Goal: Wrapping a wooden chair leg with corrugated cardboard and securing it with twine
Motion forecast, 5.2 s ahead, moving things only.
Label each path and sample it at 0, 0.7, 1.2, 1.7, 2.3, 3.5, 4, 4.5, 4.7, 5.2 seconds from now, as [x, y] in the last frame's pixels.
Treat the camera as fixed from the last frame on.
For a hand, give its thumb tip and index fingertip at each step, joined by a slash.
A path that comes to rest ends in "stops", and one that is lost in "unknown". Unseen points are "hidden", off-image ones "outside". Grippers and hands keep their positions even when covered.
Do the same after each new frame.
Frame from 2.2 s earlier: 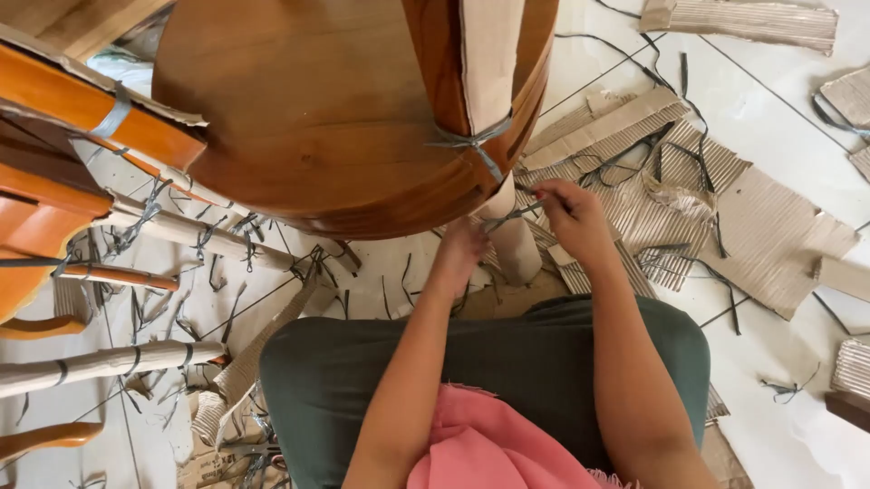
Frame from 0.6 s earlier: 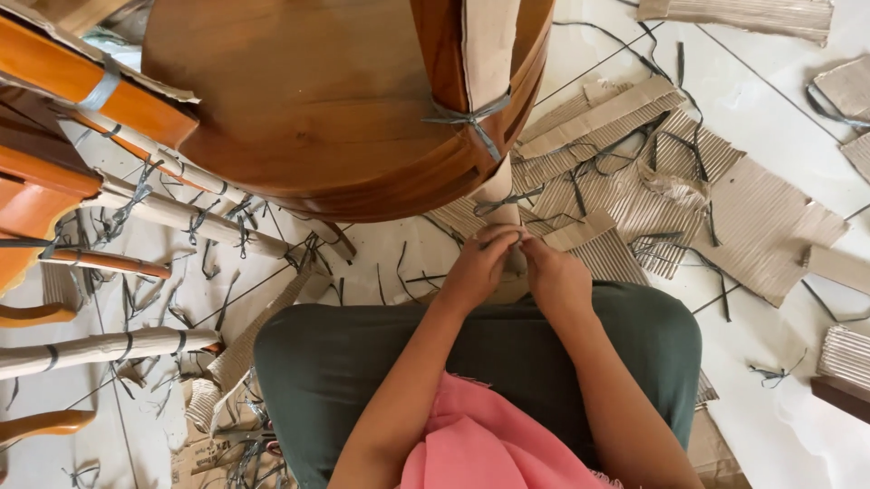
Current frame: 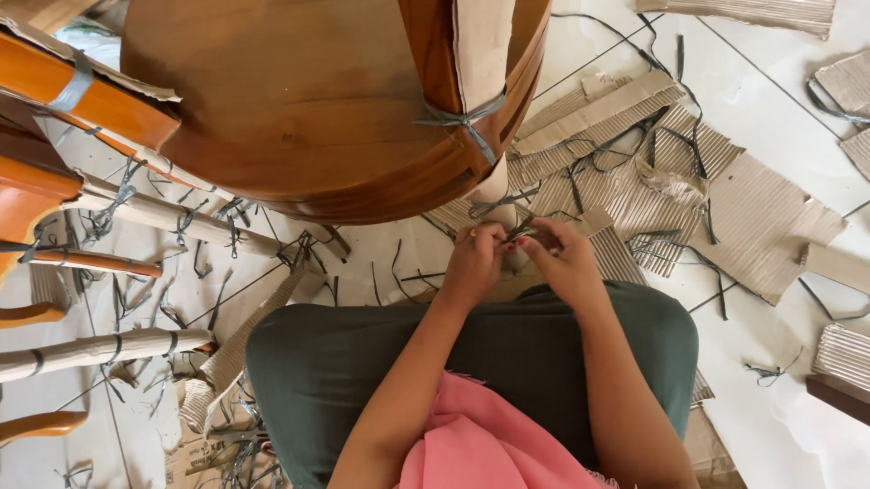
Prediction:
gray twine piece: [514, 236] [518, 233] [495, 244] [508, 240] [505, 242] [509, 231] [513, 231] [507, 232] [508, 232] [501, 233]
left hand: [508, 244]/[501, 239] [506, 246]/[508, 242] [493, 242]/[501, 241] [502, 251]/[510, 256] [486, 255]/[500, 259] [473, 229]/[470, 232] [503, 232]/[500, 233] [503, 235]/[510, 230] [494, 231]/[502, 228] [491, 235]/[494, 238]
right hand: [526, 241]/[532, 223] [528, 223]/[534, 232] [501, 243]/[507, 253] [516, 241]/[505, 237] [512, 243]/[515, 231] [542, 208]/[548, 219] [537, 232]/[527, 248] [511, 229]/[507, 221] [521, 229]/[515, 231] [518, 233]/[509, 236]

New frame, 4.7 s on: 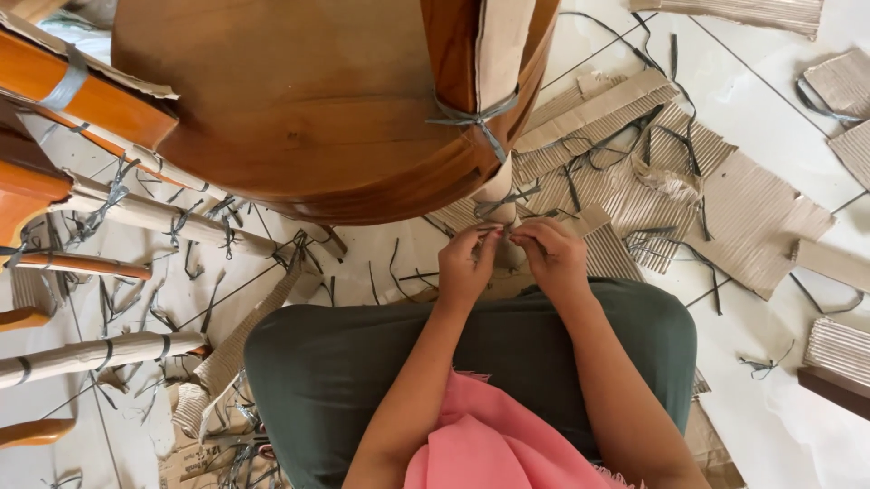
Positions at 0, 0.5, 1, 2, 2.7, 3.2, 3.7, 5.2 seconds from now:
gray twine piece: hidden hidden hidden hidden [435, 274] [445, 281] [454, 267] [522, 250]
left hand: [494, 229]/[502, 226] [490, 233]/[494, 236] [487, 254]/[479, 241] [475, 233]/[468, 232] [475, 332]/[468, 331] [479, 304]/[455, 291] [435, 256]/[443, 270] [488, 253]/[505, 249]
right hand: [520, 227]/[514, 229] [517, 231]/[508, 234] [506, 230]/[505, 235] [522, 225]/[521, 223] [466, 291]/[461, 279] [467, 273]/[463, 275] [467, 269]/[461, 269] [563, 248]/[561, 246]

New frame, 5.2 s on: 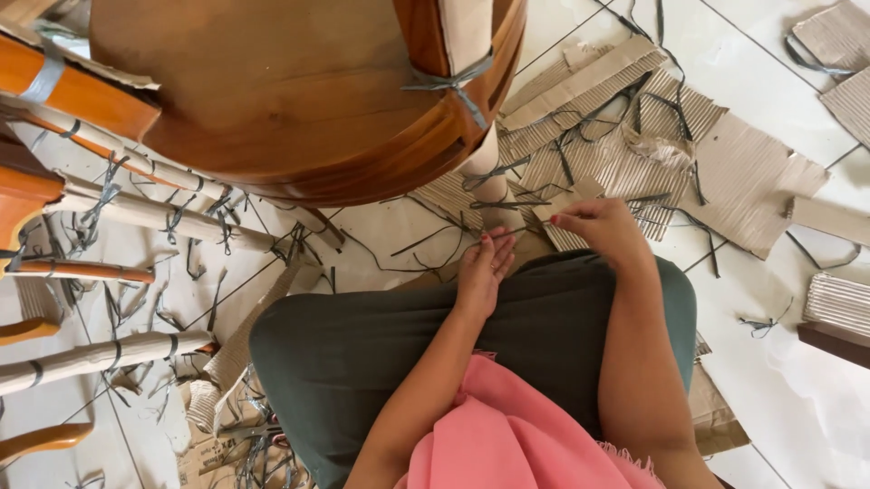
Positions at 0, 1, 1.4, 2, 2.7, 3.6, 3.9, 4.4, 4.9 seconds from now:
gray twine piece: [519, 228] [492, 220] [503, 237] [515, 238] [503, 238] [504, 250] [507, 240] stops
left hand: [486, 234]/[502, 229] [470, 220]/[469, 219] [497, 256]/[497, 255] [510, 241]/[520, 238] [498, 233]/[488, 233] [501, 248]/[503, 248] [477, 241]/[483, 238] [487, 238]/[492, 239] [511, 239]/[509, 246]
right hand: [560, 223]/[557, 222] [519, 187]/[527, 193] [526, 228]/[523, 225] [523, 241]/[522, 244] [518, 243]/[512, 248] [516, 253]/[509, 247] [532, 238]/[529, 234] [533, 218]/[529, 215] [530, 218]/[531, 216]

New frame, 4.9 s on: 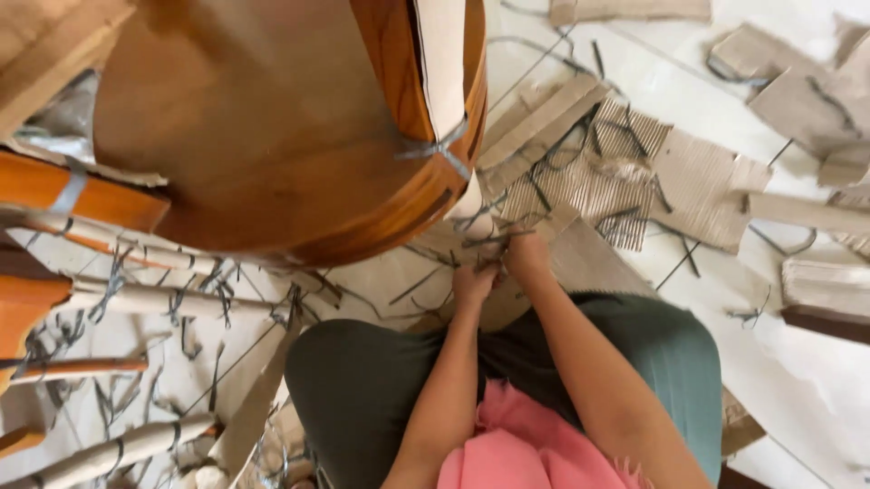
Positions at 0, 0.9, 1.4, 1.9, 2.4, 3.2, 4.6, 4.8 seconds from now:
right hand: [512, 244]/[512, 243] [519, 265]/[509, 269] [515, 270]/[519, 258] [516, 277]/[515, 280] [501, 267]/[497, 264] [501, 266]/[502, 262] [502, 266]/[499, 268] [503, 266]/[503, 262]

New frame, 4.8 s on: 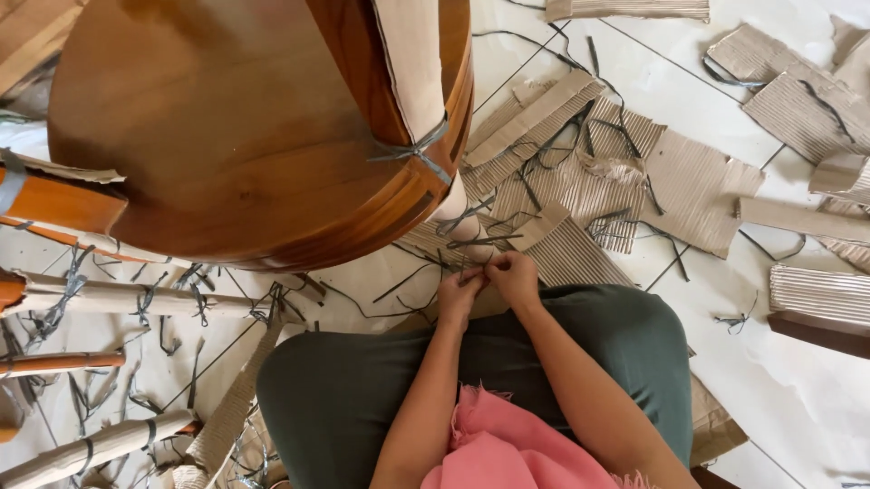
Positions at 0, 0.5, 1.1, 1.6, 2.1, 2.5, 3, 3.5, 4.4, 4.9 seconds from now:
round wooden chair: [265, 109] [265, 109] [265, 109] [265, 109] [265, 109] [265, 109] [265, 109] [265, 109] [336, 66] [331, 76]
left hand: [489, 275]/[485, 269] [476, 276]/[479, 268] [463, 277]/[454, 275] [475, 322]/[470, 321] [493, 374]/[490, 372] [473, 350]/[469, 355] [436, 342]/[440, 327] [386, 315]/[322, 281] [376, 260]/[236, 260] [330, 263]/[181, 235]
right hand: [491, 268]/[491, 264] [484, 271]/[485, 265] [494, 256]/[505, 248] [482, 312]/[489, 312] [491, 348]/[500, 340] [443, 292]/[435, 275] [491, 294]/[492, 292] [446, 252]/[480, 205] [441, 253]/[470, 213] [406, 280]/[419, 252]

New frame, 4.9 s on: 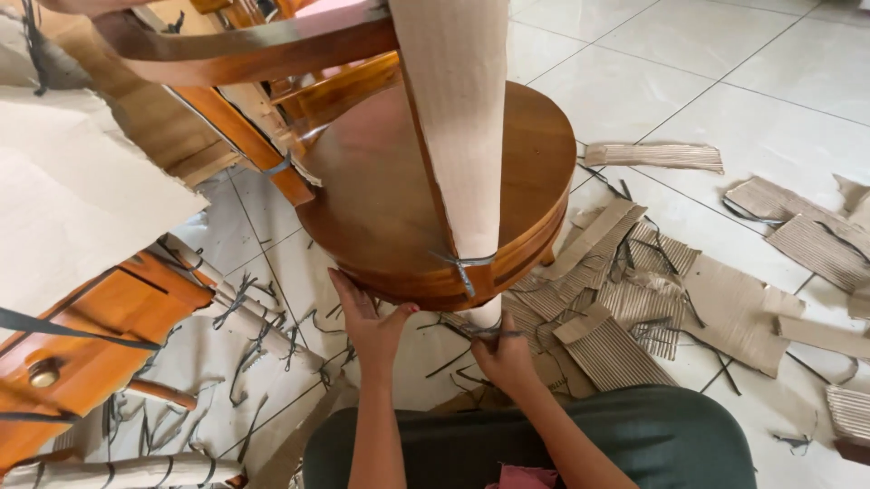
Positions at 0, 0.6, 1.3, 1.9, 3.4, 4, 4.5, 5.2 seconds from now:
round wooden chair: [435, 183] [421, 181] [425, 186] [472, 176] [476, 229] stops
gray twine piece: hidden hidden hidden hidden [453, 387] [499, 375] [587, 385] [535, 386]
left hand: [427, 301]/[329, 269] [420, 333]/[367, 318] [466, 350]/[454, 362] [436, 328]/[422, 321] [488, 445]/[486, 446] [498, 367]/[502, 381] [565, 409]/[564, 399] [517, 371]/[504, 357]
right hand: [472, 338]/[485, 317] [453, 355]/[459, 322] [517, 216]/[528, 192] [552, 263]/[585, 265] [490, 394]/[476, 372] [508, 385]/[503, 386] [616, 365]/[621, 363] [562, 400]/[571, 391]

